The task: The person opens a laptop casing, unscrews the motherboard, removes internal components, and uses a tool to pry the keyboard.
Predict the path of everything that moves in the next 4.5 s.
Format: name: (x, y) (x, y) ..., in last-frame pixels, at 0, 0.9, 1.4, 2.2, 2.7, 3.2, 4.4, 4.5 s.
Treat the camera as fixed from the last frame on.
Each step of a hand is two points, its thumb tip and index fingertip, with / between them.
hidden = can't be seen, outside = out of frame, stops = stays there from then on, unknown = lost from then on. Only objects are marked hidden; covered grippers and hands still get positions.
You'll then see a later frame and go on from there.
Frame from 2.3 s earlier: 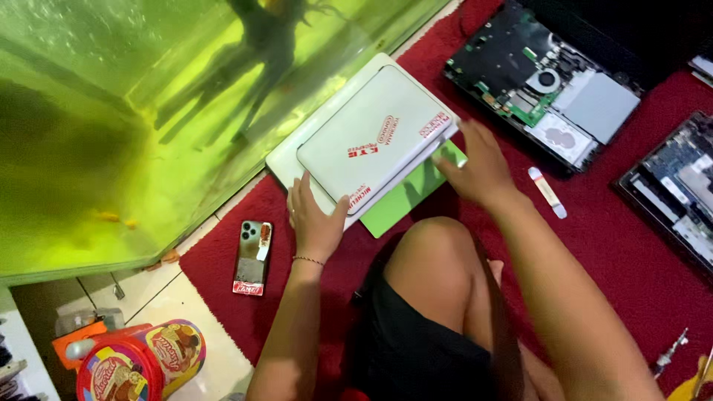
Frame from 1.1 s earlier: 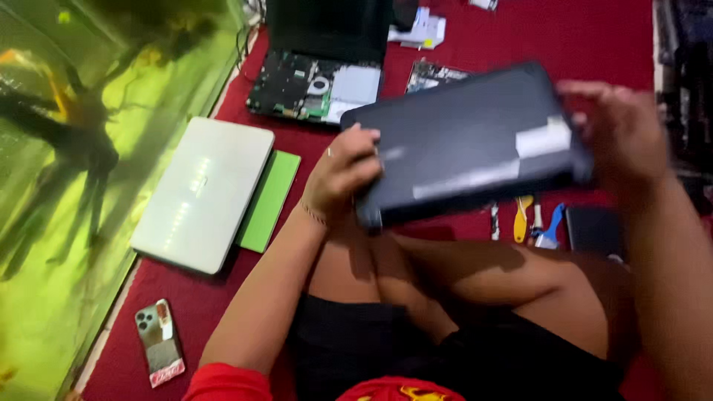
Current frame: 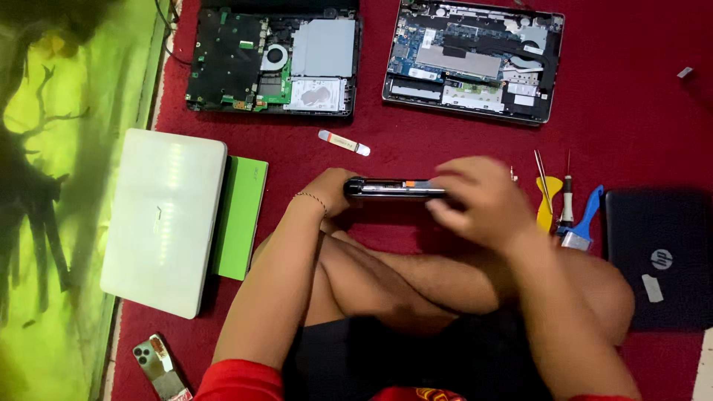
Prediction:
small netbook with white stickered lid: (414, 190) (414, 197) (429, 203) (436, 198) (434, 200) (430, 189) stops
black bottom cover with silver and orange lining: (414, 182) (418, 188) (431, 179) (432, 177) (435, 180) (428, 170) (432, 164) (432, 164)
left hand: (352, 203)/(368, 190) (372, 209)/(380, 187) (355, 191)/(381, 162) (359, 202)/(381, 171) (355, 204)/(381, 166) (363, 192)/(367, 151) (397, 174)/(392, 161) (396, 174)/(391, 160)
right hand: (432, 202)/(433, 187) (431, 225)/(426, 189) (474, 190)/(485, 176) (417, 194)/(422, 187) (486, 187)/(500, 182) (475, 195)/(488, 178) (412, 192)/(419, 171) (449, 195)/(457, 180)

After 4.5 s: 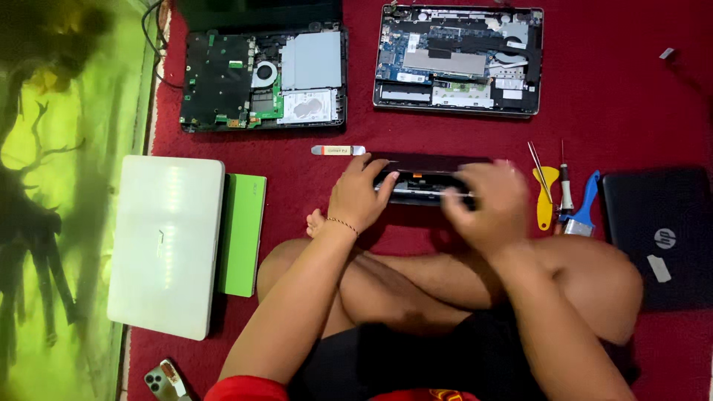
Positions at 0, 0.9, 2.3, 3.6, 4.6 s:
small netbook with white stickered lid: (435, 189) (425, 195) (401, 196) (424, 195) (424, 192)
black bottom cover with silver and orange lining: (429, 164) (428, 148) (275, 181) (272, 214) (272, 214)
left hand: (394, 176)/(388, 163) (370, 155)/(367, 148) (353, 146)/(346, 116) (367, 191)/(362, 190) (385, 163)/(378, 149)
right hand: (448, 193)/(455, 178) (460, 234)/(490, 221) (363, 149)/(359, 141) (507, 198)/(507, 184) (379, 163)/(379, 130)

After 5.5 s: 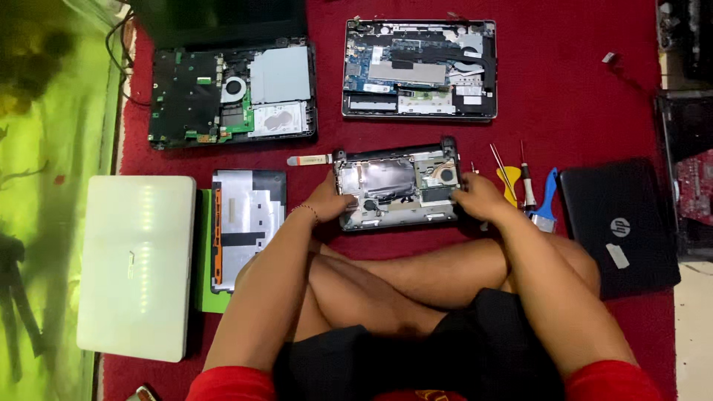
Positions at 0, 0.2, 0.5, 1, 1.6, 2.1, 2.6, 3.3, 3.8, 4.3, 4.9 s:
black and white precision screwdriver: (475, 172) (475, 172) (478, 192) (445, 178) (387, 218) (369, 216) (357, 214) (344, 210) (333, 212) stops
left hand: (361, 201)/(337, 172) (362, 196)/(341, 164) (339, 191)/(337, 185) (347, 211)/(347, 203) (348, 212)/(340, 198) (346, 212)/(342, 199) (345, 213)/(339, 202) (346, 212)/(341, 202) (339, 213)/(339, 212) (341, 219)/(340, 207) (344, 221)/(344, 210)
right hand: (449, 195)/(455, 182) (455, 185)/(457, 178) (472, 198)/(486, 200) (445, 186)/(440, 170) (378, 222)/(381, 215) (366, 224)/(370, 213) (358, 222)/(359, 209) (353, 218)/(351, 219) (349, 210)/(338, 198) (340, 214)/(339, 200) (348, 221)/(336, 206)

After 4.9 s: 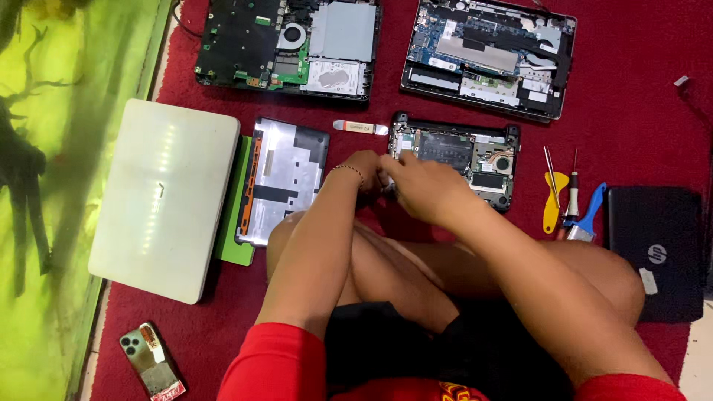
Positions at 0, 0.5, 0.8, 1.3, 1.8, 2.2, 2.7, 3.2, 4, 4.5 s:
black and white precision screwdriver: (387, 179) (394, 183) (404, 188) (446, 181) (473, 185) (472, 192) (449, 182) (441, 188) stops
left hand: (380, 195)/(381, 184) (382, 188)/(386, 183) (382, 191)/(389, 186) (392, 192)/(396, 190) (373, 167)/(365, 167) (372, 170)/(362, 165) (369, 169)/(363, 166) (363, 167)/(361, 167) stops
right hand: (402, 191)/(390, 173) (406, 196)/(397, 171) (408, 200)/(408, 174) (441, 186)/(450, 175) (476, 193)/(480, 184) (470, 196)/(474, 189) (447, 181)/(467, 193) (444, 193)/(451, 193) (437, 198)/(437, 174) (440, 196)/(444, 174)

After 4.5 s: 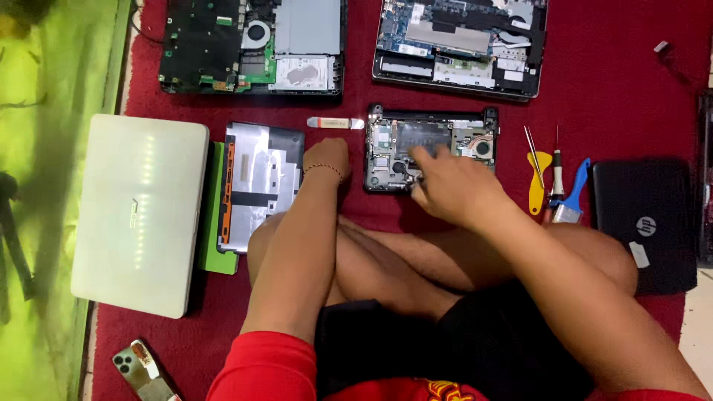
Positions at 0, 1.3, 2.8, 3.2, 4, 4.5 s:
black and white precision screwdriver: (418, 184) (449, 178) (481, 183) (475, 181) (479, 180) (482, 184)
left hand: (339, 161)/(337, 160) (396, 186)/(401, 176) (343, 159)/(339, 158) (335, 160)/(334, 157) (345, 161)/(341, 158) (369, 147)/(361, 147)
right hand: (415, 188)/(419, 164) (449, 184)/(457, 177) (479, 185)/(490, 183) (484, 183)/(481, 171) (482, 181)/(484, 162) (484, 184)/(487, 165)

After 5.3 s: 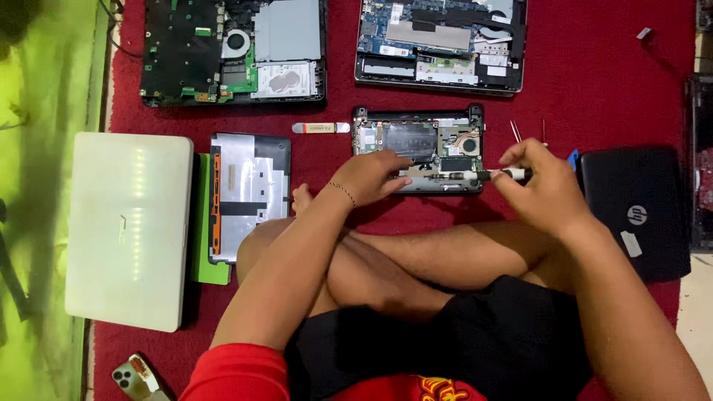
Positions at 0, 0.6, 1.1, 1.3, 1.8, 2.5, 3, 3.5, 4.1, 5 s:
black and white precision screwdriver: (490, 175) (479, 172) (516, 175) (523, 188) (520, 189) (520, 190) (511, 189) (499, 189) (501, 186) (507, 185)
left hand: (408, 181)/(411, 163) (409, 178)/(413, 171) (370, 158)/(366, 151) (348, 154)/(344, 154) (336, 164)/(330, 163) (332, 163)/(329, 164) (334, 164)/(330, 165) (328, 157)/(325, 158) (327, 158)/(326, 155) (354, 149)/(352, 151)
right hand: (498, 175)/(504, 166) (493, 172)/(495, 158) (521, 179)/(530, 169) (525, 194)/(542, 181) (520, 191)/(533, 184) (522, 191)/(532, 184) (506, 193)/(515, 185) (499, 196)/(506, 181) (510, 184)/(516, 157) (513, 196)/(504, 156)

